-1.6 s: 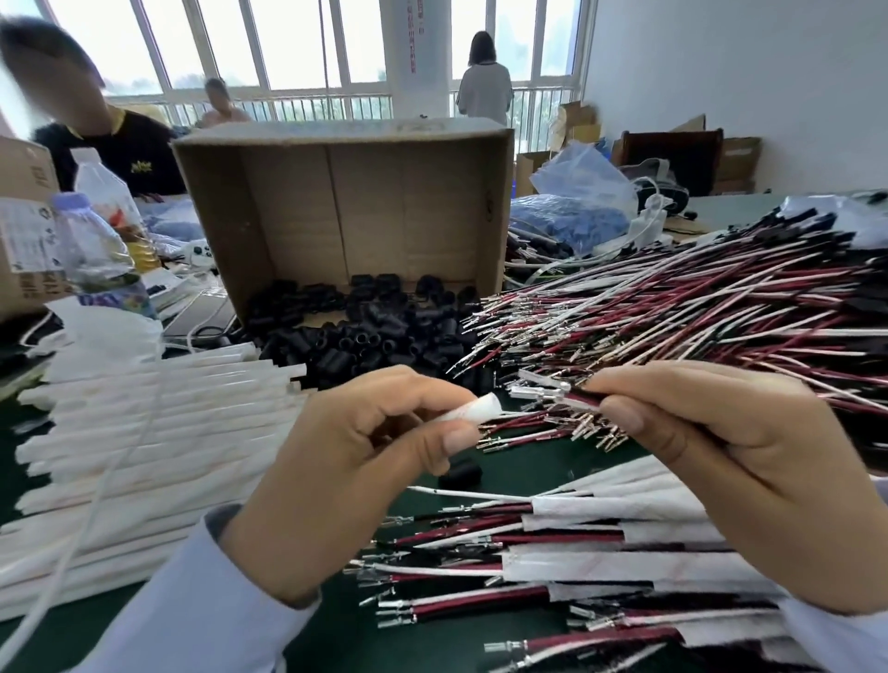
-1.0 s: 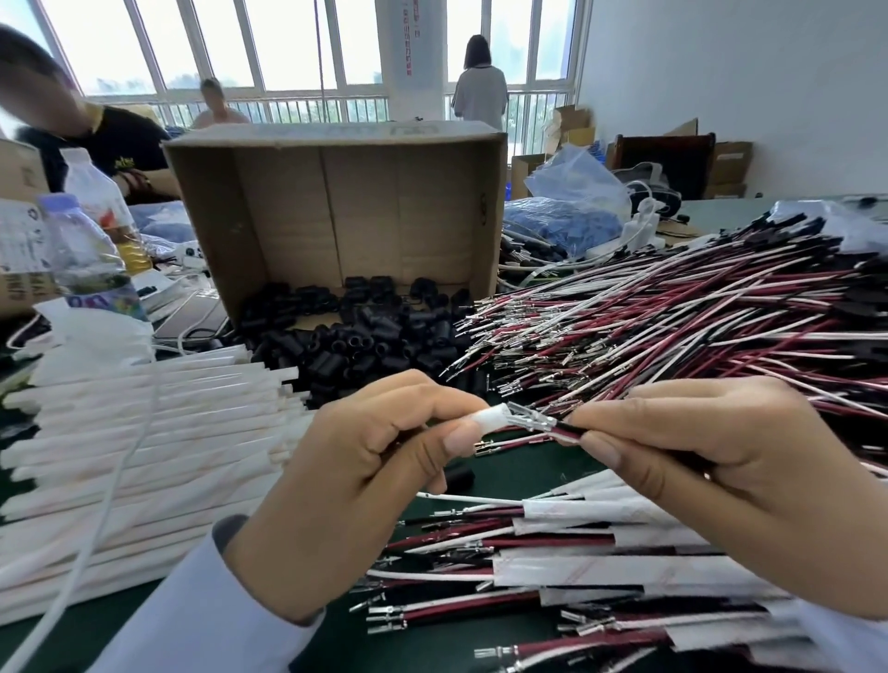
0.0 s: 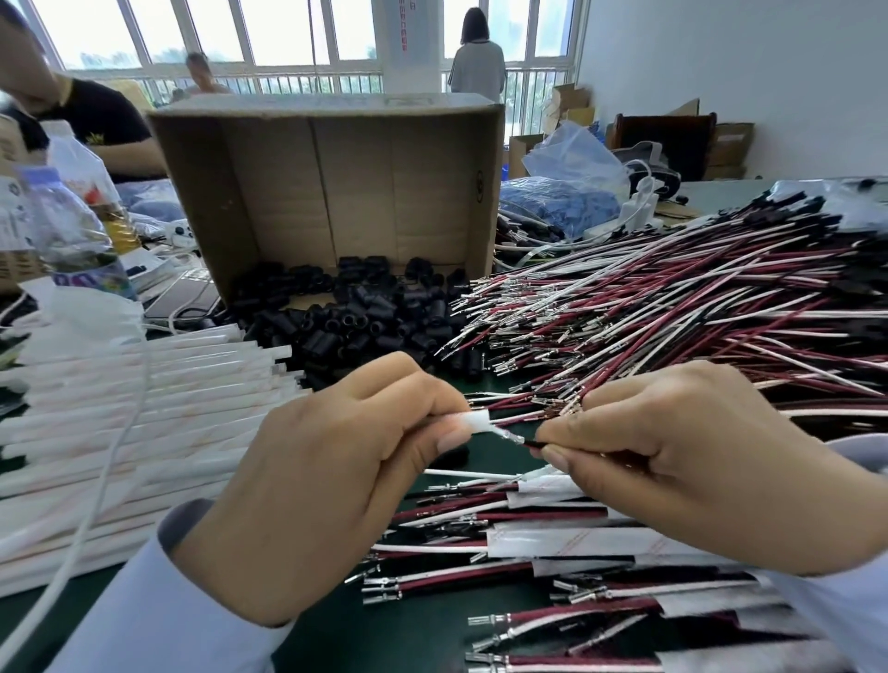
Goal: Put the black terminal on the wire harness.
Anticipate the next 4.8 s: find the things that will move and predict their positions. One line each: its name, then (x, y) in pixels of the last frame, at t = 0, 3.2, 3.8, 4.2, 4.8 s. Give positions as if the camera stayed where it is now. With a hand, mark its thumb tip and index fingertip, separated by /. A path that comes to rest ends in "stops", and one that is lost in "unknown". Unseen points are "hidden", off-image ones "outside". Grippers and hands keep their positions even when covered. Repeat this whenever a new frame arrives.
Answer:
white sleeve tube: (466, 422) hidden (728, 431) (730, 441) hidden
red, white and black wire harness: (534, 443) (710, 410) (728, 431) (730, 441) hidden
left hand: (470, 418)/(476, 433) (721, 374)/(632, 433) (663, 452)/(659, 392) (732, 613)/(671, 421) (449, 415)/(449, 398)
right hand: (555, 445)/(556, 466) (669, 415)/(641, 423) (855, 401)/(801, 384) (859, 589)/(878, 464) unknown

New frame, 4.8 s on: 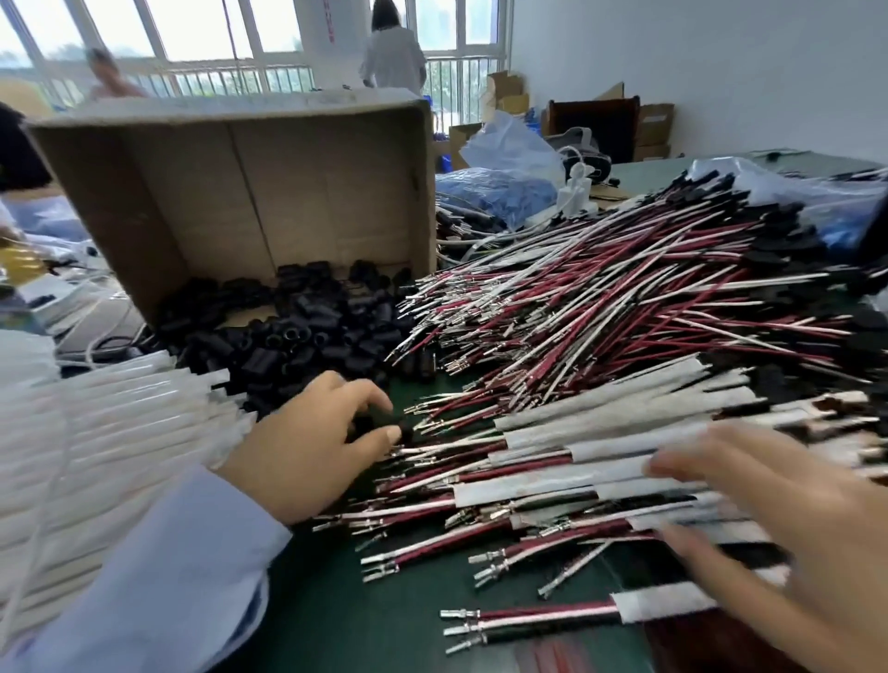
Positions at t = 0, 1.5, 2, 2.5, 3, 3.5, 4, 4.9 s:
black cylindrical terminal: hidden (417, 536) (419, 538) (443, 555) (532, 555) (517, 657) stops
white-sleeved wire harness: (673, 599) (570, 541) (556, 539) (547, 542) (583, 561) (610, 648) stops
white-sleeved wire harness: hidden hidden hidden hidden hidden (546, 473) (553, 455) (535, 475)
left hand: (401, 423)/(400, 406) (407, 551)/(438, 529) (423, 549)/(440, 534) (452, 578)/(453, 530) (437, 593)/(408, 595) (364, 409)/(361, 389) (374, 415)/(363, 378) (410, 465)/(448, 465)

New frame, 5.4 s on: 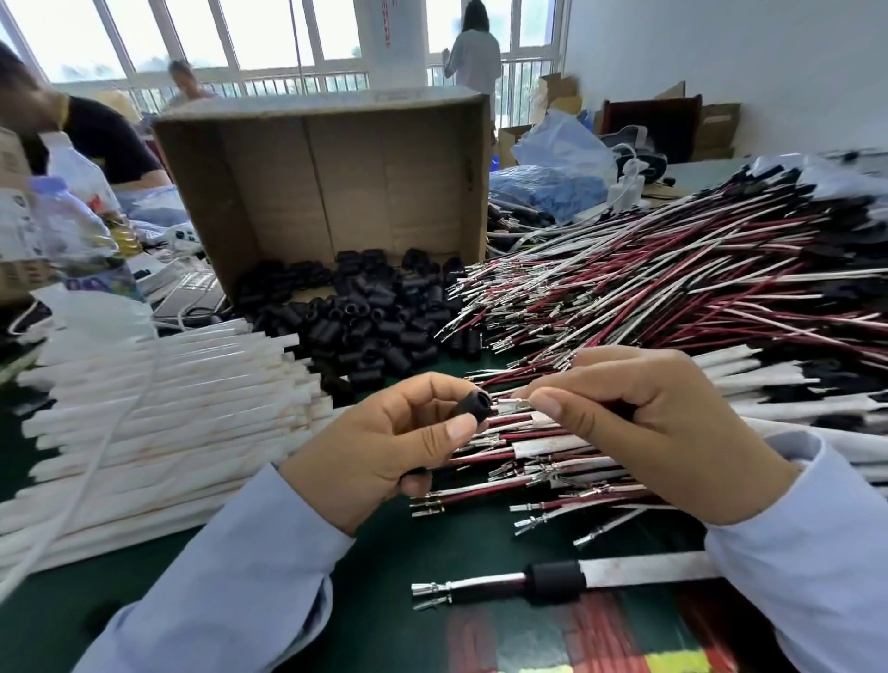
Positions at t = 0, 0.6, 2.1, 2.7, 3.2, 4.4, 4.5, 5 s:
black cylindrical terminal: (470, 408) (472, 432) (483, 462) (507, 478) (528, 493) (570, 583) stops
white-sleeved wire harness: (610, 409) (607, 417) (572, 470) (593, 489) (603, 498) (649, 579) stops
black cylindrical terminal: (413, 472) hidden hidden hidden hidden (395, 510) (394, 504) (442, 416)
white-sleeved wire harness: hidden hidden hidden hidden hidden (669, 431) (638, 440) (607, 422)
left hand: (473, 429)/(487, 409) (482, 457)/(501, 430) (491, 433)/(490, 501) (546, 474)/(516, 497) (523, 489)/(509, 468) (414, 539)/(450, 525) (421, 530)/(437, 502) (454, 438)/(473, 397)
right hand: (534, 398)/(510, 393) (536, 425)/(517, 424) (499, 492)/(463, 454) (469, 530)/(467, 457) (487, 505)/(518, 500) (623, 475)/(618, 474) (596, 472)/(586, 463) (520, 417)/(494, 398)

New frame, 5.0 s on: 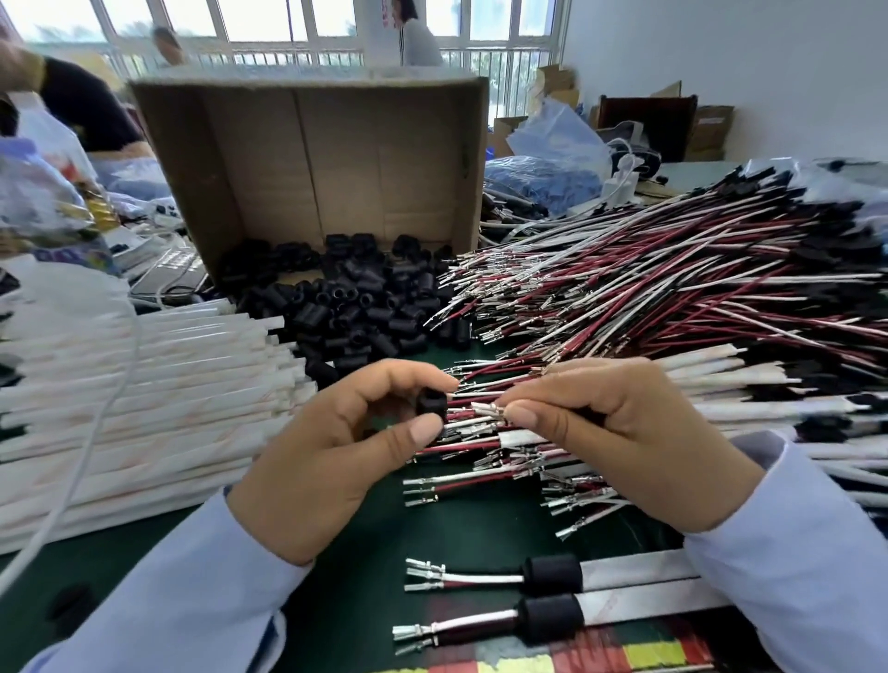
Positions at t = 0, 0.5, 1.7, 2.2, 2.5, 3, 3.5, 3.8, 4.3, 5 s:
black cylindrical terminal: (430, 405) (450, 429) (448, 444) (451, 461) (444, 458) (449, 455) (463, 477) (504, 479) (559, 477) (498, 544)
white-sleeved wire harness: (597, 416) (587, 420) (566, 456) (574, 448) (570, 460) (576, 466) (568, 479) (575, 482) (616, 489) (596, 534)
left hand: (441, 428)/(462, 387) (464, 457)/(465, 402) (457, 454)/(419, 458) (467, 475)/(418, 480) (462, 469)/(408, 472) (463, 463)/(411, 480) (486, 479)/(432, 487) (538, 492)/(501, 461) (478, 488)/(474, 474) (585, 661)/(545, 546)
right hand: (509, 409)/(483, 389) (508, 403)/(477, 375) (492, 434)/(468, 437) (485, 456)/(475, 455) (485, 455)/(483, 467) (487, 457)/(522, 485) (478, 500)/(523, 508) (478, 519)/(470, 442) (523, 500)/(569, 493) (631, 501)/(663, 487)

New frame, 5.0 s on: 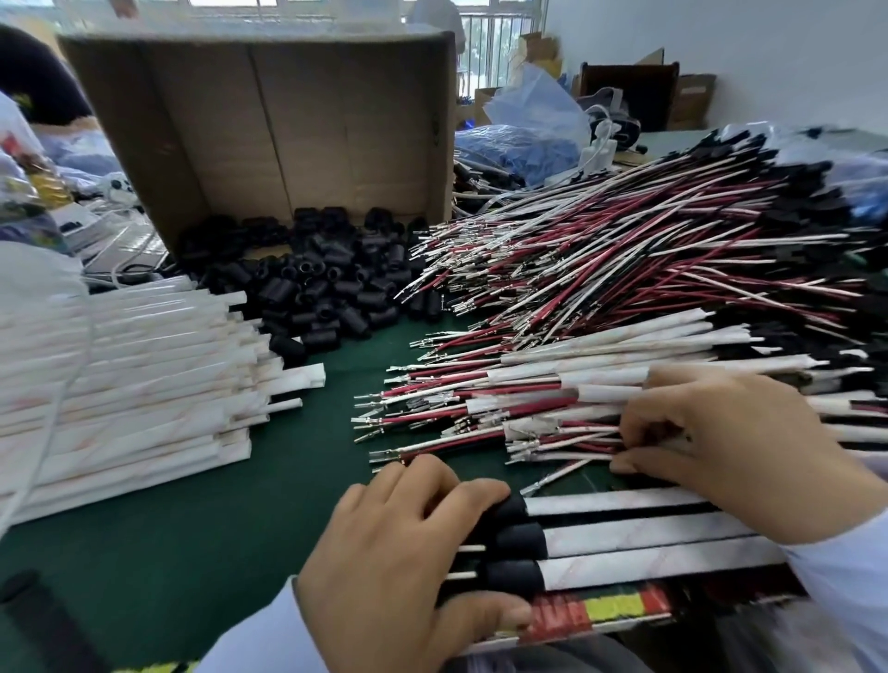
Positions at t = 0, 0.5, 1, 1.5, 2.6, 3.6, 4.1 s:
black cylindrical terminal: hidden hidden hidden (366, 259) (411, 379) (410, 376) (414, 393)
white-sleeved wire harness: hidden (616, 391) (592, 369) (581, 346) (559, 352) (549, 373) (544, 392)
left hand: (543, 616)/(510, 509) (434, 429)/(430, 390) (391, 321)/(365, 294) (367, 269)/(351, 273) (426, 400)/(443, 384) (427, 391)/(452, 378) (428, 406)/(455, 389)
right hand: (597, 463)/(627, 448) (602, 387)/(613, 387) (530, 373)/(529, 391) (523, 335)/(526, 356) (490, 367)/(465, 345) (477, 369)/(443, 344) (481, 383)/(434, 367)

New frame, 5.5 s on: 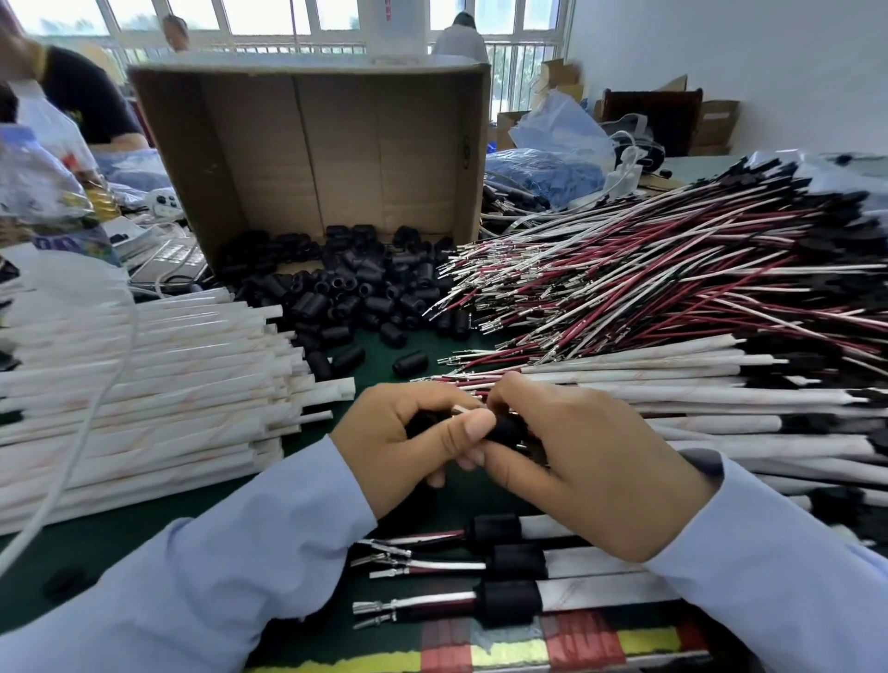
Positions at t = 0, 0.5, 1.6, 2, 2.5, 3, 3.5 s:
black cylindrical terminal: (505, 429) hidden (574, 532) stops
white-sleeved wire harness: (583, 447) (574, 456) (654, 529) stops
black cylindrical terminal: hidden hidden (442, 409) (455, 408) (455, 410) (451, 402) (413, 370)
white-sleeved wire harness: hidden hidden (585, 409) (596, 399) (595, 408) (582, 413) (540, 345)
black cylindrical terminal: hidden hidden (399, 468) (399, 482) (403, 498) (382, 484) (400, 462)
left hand: (498, 413)/(498, 437) (494, 420)/(487, 484) (463, 410)/(477, 396) (448, 362)/(486, 392) (453, 366)/(482, 399) (461, 391)/(482, 398) (466, 360)/(458, 361)
right hand: (474, 453)/(489, 428) (478, 450)/(519, 457) (511, 416)/(509, 432) (524, 395)/(496, 386) (514, 387)/(511, 427) (521, 400)/(516, 406) (464, 346)/(463, 360)

